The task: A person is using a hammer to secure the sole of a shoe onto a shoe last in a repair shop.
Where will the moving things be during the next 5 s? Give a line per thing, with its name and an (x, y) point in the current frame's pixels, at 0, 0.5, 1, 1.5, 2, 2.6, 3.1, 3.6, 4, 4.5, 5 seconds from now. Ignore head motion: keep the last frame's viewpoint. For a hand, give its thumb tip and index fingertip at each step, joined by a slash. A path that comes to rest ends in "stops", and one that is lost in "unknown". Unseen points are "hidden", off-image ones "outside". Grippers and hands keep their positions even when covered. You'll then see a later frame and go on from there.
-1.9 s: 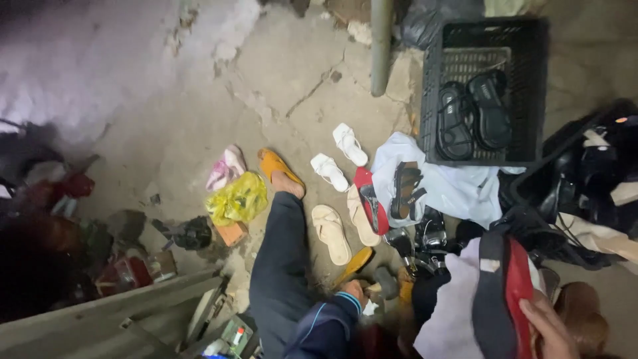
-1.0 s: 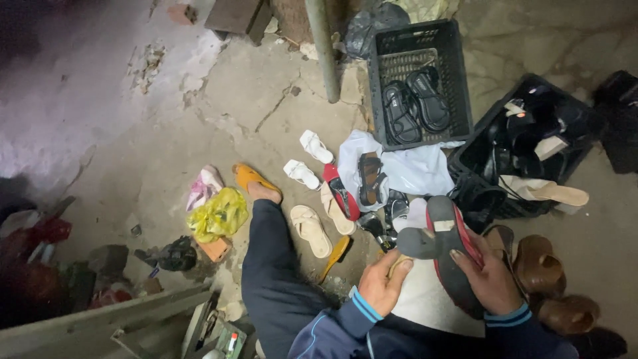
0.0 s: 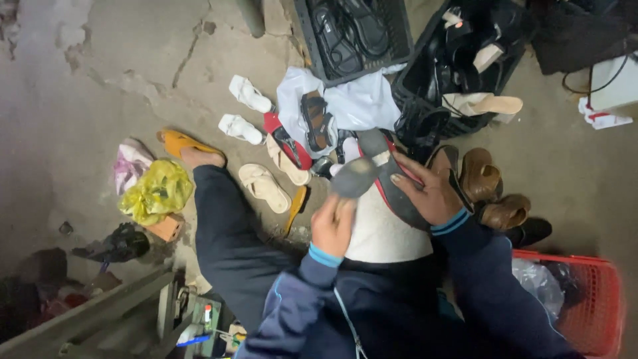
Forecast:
hammer with wooden handle: (352, 182) (336, 191) (321, 178) (321, 181) (336, 168) (346, 178) (353, 191) (355, 186) (340, 169) (370, 180) (383, 189)
red flat shoe with dark sole: (394, 179) (399, 196) (398, 202) (390, 207) (378, 195) (377, 194) (378, 193) (378, 195) (375, 182) (357, 173) (358, 181)
left hand: (341, 200)/(344, 188) (333, 203)/(340, 198) (329, 198)/(330, 219) (324, 202)/(320, 190) (335, 190)/(325, 175) (343, 199)/(339, 189) (352, 206)/(345, 196) (353, 208)/(345, 190) (339, 195)/(337, 180) (368, 200)/(359, 178) (376, 206)/(368, 186)
right hand: (388, 179)/(388, 155) (404, 207)/(406, 177) (401, 213)/(401, 182) (393, 212)/(391, 184) (372, 196)/(389, 151) (370, 196)/(389, 151) (390, 201)/(408, 185) (392, 209)/(414, 196) (380, 195)/(406, 175) (383, 200)/(401, 175) (388, 200)/(404, 175)

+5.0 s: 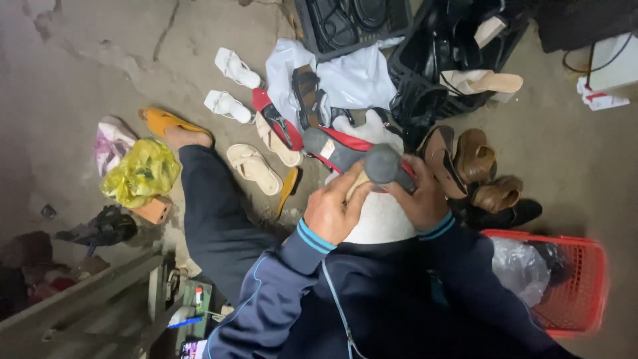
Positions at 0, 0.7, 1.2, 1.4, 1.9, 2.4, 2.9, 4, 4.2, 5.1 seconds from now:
hammer with wooden handle: (379, 167) (346, 164) (358, 171) (360, 171) (329, 155) (340, 159) (347, 167) (342, 160) (341, 163) (349, 169)
red flat shoe with dark sole: (353, 158) (386, 144) (379, 145) (382, 148) (369, 123) (398, 114) (400, 109) (415, 128) (412, 135) (395, 146)
left hand: (371, 184)/(363, 163) (333, 188)/(329, 170) (354, 190)/(347, 169) (356, 190)/(351, 168) (335, 179)/(332, 173) (338, 179)/(332, 177) (343, 190)/(339, 171) (339, 187)/(331, 174) (342, 186)/(333, 169) (343, 192)/(334, 170)
right hand: (384, 178)/(401, 150) (413, 173)/(426, 155) (398, 166)/(415, 160) (376, 123)/(391, 102) (354, 91)/(376, 79) (400, 75)/(431, 73) (414, 76)/(436, 77) (452, 106)/(435, 103) (446, 113)/(433, 112) (437, 138)/(448, 138)

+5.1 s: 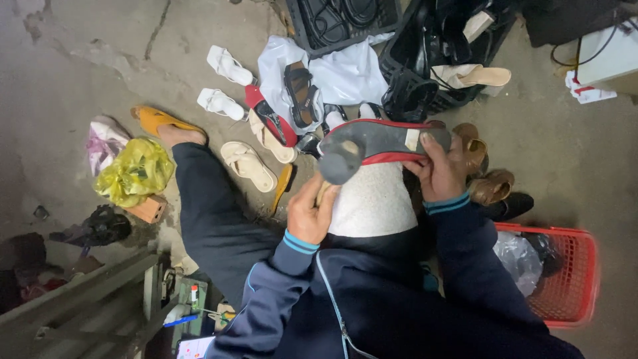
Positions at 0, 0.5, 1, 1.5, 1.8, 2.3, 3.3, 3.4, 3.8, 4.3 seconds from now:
hammer with wooden handle: (339, 165) (332, 167) (327, 153) (330, 166) (337, 163) (332, 147) (328, 128) (331, 138) (343, 135) (294, 120)
red flat shoe with dark sole: (384, 142) (362, 145) (355, 142) (351, 136) (352, 135) (353, 138) (357, 150) (354, 146) (358, 148) (355, 154)
left hand: (333, 187)/(325, 166) (330, 188)/(324, 168) (320, 176)/(315, 157) (325, 189)/(329, 187) (330, 184)/(328, 171) (332, 168)/(329, 153) (325, 153)/(321, 137) (327, 155)/(320, 140) (338, 156)/(330, 140) (292, 159)/(288, 139)
right hand: (423, 133)/(435, 133) (412, 151)/(413, 147) (367, 178)/(389, 144) (360, 171)/(385, 142) (362, 172)/(388, 139) (361, 169)/(383, 137) (368, 169)/(374, 139) (371, 173)/(379, 139) (369, 169)/(380, 135) (375, 178)/(376, 141)

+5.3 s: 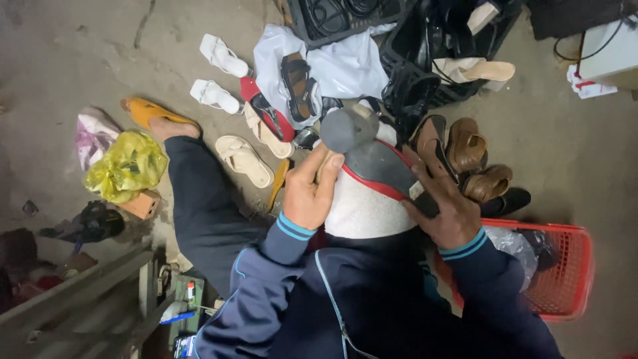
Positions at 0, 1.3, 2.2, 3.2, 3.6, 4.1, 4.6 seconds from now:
hammer with wooden handle: (346, 132) (306, 140) (321, 143) (325, 154) (285, 148) (342, 156) (322, 182)
red flat shoe with dark sole: (387, 170) (379, 159) (355, 133) (354, 132) (369, 77) (384, 92) (383, 100)
left hand: (338, 159)/(334, 140) (308, 163)/(309, 156) (318, 166)/(320, 160) (320, 177)/(322, 170) (287, 172)/(290, 181) (322, 180)/(316, 194) (315, 193)/(322, 203)
right hand: (401, 194)/(412, 155) (388, 191)/(406, 151) (359, 176)/(372, 130) (350, 135)/(364, 116) (368, 86)/(377, 78) (382, 102)/(394, 93) (385, 106)/(397, 100)

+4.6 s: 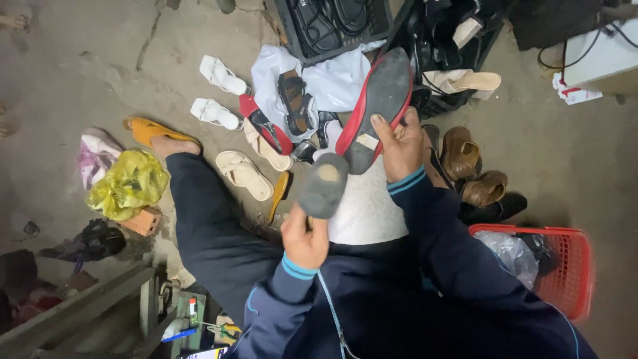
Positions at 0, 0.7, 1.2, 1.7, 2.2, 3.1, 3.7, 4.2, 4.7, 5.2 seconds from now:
hammer with wooden handle: (322, 188) (334, 195) (352, 186) (360, 186) (355, 184) (352, 146) (345, 125) (344, 136) (359, 143) (365, 156)
red flat shoe with dark sole: (377, 110) (406, 135) (411, 147) (407, 144) (412, 146) (383, 178) (384, 169) (390, 164) stops
left hand: (315, 199)/(322, 209) (331, 218)/(335, 215) (349, 205)/(350, 196) (356, 206)/(344, 186) (348, 203)/(342, 183) (347, 172)/(349, 178) (341, 148)/(344, 149) (348, 160)/(348, 169) (347, 157)/(342, 173) (351, 174)/(348, 185)
right hand: (379, 115)/(390, 109) (398, 143)/(407, 133) (393, 158)/(405, 149) (394, 152)/(399, 149) (436, 188)/(443, 192) (385, 162)/(385, 137) (384, 156)/(385, 134) (393, 150)/(397, 129) (393, 145)/(396, 127) (393, 144)/(397, 125)

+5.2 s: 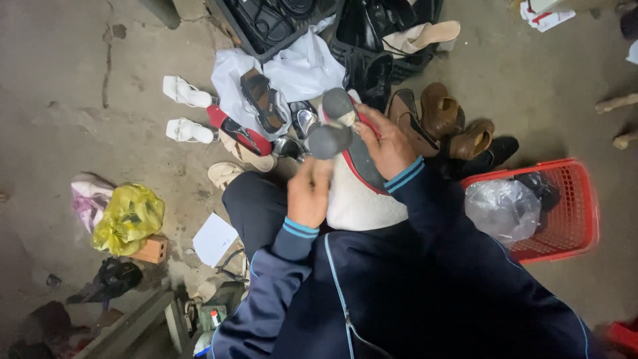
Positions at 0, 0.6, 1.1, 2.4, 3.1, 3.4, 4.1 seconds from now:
hammer with wooden handle: (327, 143) (315, 137) (331, 159) (331, 173) (327, 168) (309, 166) (325, 168)
red flat shoe with dark sole: (356, 142) (358, 126) (357, 127) (371, 116) (371, 128) (365, 149) (344, 147)
left hand: (317, 164)/(319, 175) (318, 165)/(320, 168) (327, 176)/(325, 189) (324, 188)/(328, 182) (323, 186)/(320, 195) (304, 185)/(306, 197) (320, 186)/(314, 205)
right hand: (352, 124)/(353, 104) (356, 109)/(361, 86) (360, 108)/(368, 84) (370, 134)/(377, 110) (423, 87)/(433, 64) (381, 171)/(401, 132) (354, 177)/(372, 140)

